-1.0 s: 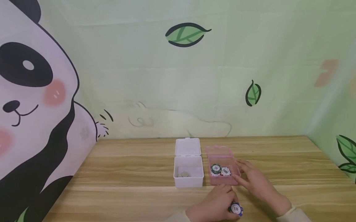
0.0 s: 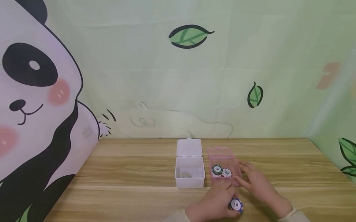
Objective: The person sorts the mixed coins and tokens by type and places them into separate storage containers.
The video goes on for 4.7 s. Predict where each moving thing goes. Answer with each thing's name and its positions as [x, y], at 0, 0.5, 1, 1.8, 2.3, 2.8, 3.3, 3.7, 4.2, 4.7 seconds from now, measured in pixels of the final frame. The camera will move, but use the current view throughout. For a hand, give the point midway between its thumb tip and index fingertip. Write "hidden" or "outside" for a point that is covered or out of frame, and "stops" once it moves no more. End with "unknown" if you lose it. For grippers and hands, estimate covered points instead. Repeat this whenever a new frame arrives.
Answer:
blue poker chip marked 10: [236, 205] [234, 199] [230, 190] [223, 174] [224, 170] [225, 167] [225, 166] [224, 169] stops
left hand: [231, 198] [229, 191] [226, 183] [221, 169] [219, 165] [219, 162] [219, 163] [219, 162] stops

